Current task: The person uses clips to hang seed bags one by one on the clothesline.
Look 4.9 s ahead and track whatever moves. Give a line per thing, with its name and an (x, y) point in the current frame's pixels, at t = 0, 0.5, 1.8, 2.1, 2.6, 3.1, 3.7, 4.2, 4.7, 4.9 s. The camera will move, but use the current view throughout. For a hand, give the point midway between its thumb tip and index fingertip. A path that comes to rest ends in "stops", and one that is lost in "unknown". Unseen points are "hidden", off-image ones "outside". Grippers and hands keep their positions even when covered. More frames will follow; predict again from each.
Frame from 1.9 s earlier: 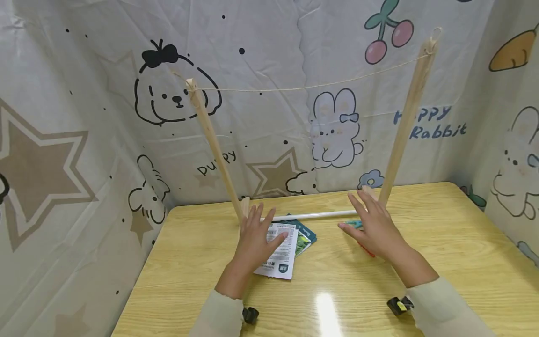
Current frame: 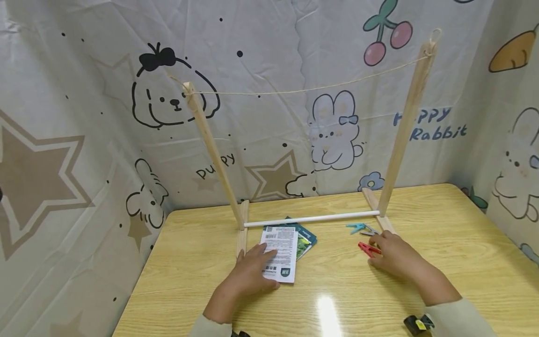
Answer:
lavender seed packet: (279, 254) (280, 250) (277, 239) (276, 238) (272, 233) (269, 228) (265, 227) (264, 226) stops
red clothes clip: (369, 249) (369, 249) (366, 243) (365, 240) (367, 233) (364, 231) (364, 228) (361, 226) stops
left hand: (277, 264) (280, 262) (263, 247) (261, 243) (259, 237) (254, 231) (249, 226) stops
right hand: (365, 252) (367, 252) (366, 245) (364, 240) (366, 233) (365, 230) (364, 227) (363, 229) (362, 226) (360, 225)

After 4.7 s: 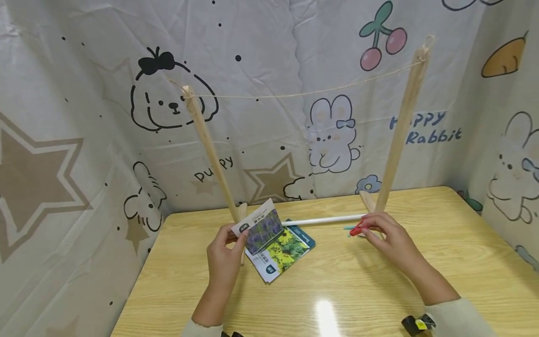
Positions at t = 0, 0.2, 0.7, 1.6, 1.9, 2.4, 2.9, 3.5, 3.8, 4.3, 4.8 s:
lavender seed packet: (259, 227) (259, 225) (259, 219) (254, 211) (253, 208) (250, 206) (246, 200) (245, 193) (243, 188) (240, 182) (238, 175)
red clothes clip: (358, 228) (357, 228) (356, 225) (353, 220) (355, 217) (359, 213) (363, 208) (368, 204) (370, 202) (369, 197) (365, 187)
left hand: (246, 228) (246, 226) (245, 218) (239, 207) (239, 205) (234, 200) (230, 194) (226, 185) (222, 179) (217, 171) (214, 163)
right hand: (359, 228) (357, 227) (356, 222) (352, 219) (353, 217) (357, 210) (361, 206) (366, 200) (368, 198) (368, 194) (362, 183)

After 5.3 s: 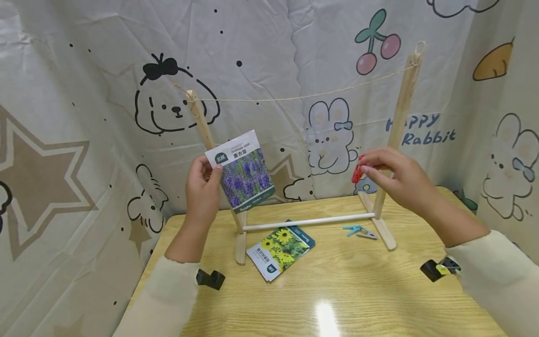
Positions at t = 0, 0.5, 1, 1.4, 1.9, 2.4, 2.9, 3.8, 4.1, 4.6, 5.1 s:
lavender seed packet: (241, 171) (241, 170) (239, 168) (237, 164) (236, 160) (235, 157) (236, 155) (239, 154) stops
red clothes clip: (358, 173) (354, 165) (346, 157) (338, 151) (333, 144) (329, 134) (316, 123) (294, 104) (285, 99) (269, 92) (256, 91)
left hand: (219, 161) (222, 161) (219, 160) (218, 155) (216, 151) (215, 146) (213, 143) (217, 142) stops
right hand: (358, 170) (354, 161) (345, 152) (339, 149) (336, 142) (332, 133) (318, 121) (298, 99) (288, 95) (272, 85) (256, 83)

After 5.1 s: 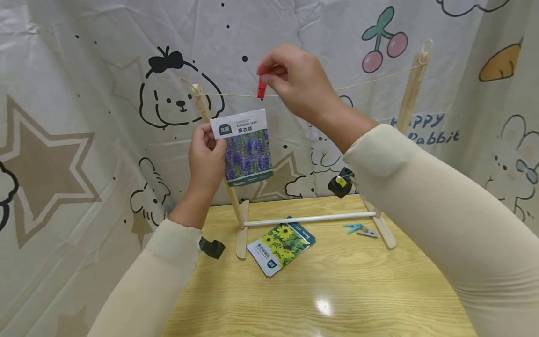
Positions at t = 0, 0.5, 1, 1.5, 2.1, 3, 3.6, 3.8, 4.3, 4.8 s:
red clothes clip: (262, 87) (253, 85) (246, 91) (242, 96) (239, 102) stops
right hand: (262, 79) (251, 77) (243, 82) (240, 88) (236, 93) (238, 95) (241, 93) (245, 92) (255, 92) (265, 97)

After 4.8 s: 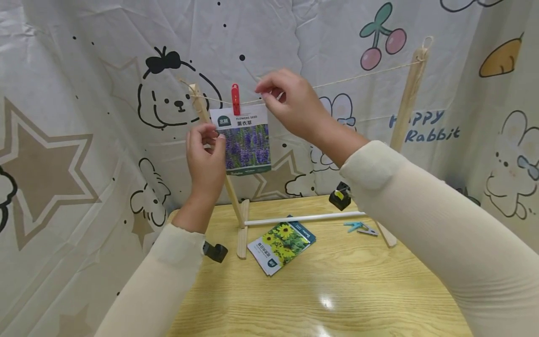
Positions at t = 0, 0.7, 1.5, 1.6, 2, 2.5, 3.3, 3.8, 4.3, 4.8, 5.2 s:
left hand: (219, 133) (227, 139) (236, 148) (237, 149) (241, 152) (246, 159) (248, 168) (250, 173) (251, 178) (254, 185) (255, 189)
right hand: (262, 96) (274, 107) (288, 119) (291, 121) (297, 127) (305, 136) (312, 146) (318, 151) (322, 157) (324, 165) (327, 170)

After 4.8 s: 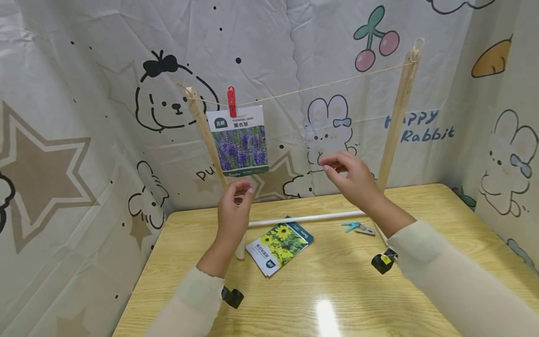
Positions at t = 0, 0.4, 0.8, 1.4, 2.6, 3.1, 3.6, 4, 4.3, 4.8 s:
left hand: (252, 186) (253, 190) (254, 197) (255, 209) (260, 225) (262, 232) (261, 239) (261, 244) stops
right hand: (321, 166) (324, 170) (325, 178) (332, 189) (345, 203) (351, 210) (355, 218) (357, 221) (357, 223) (359, 225)

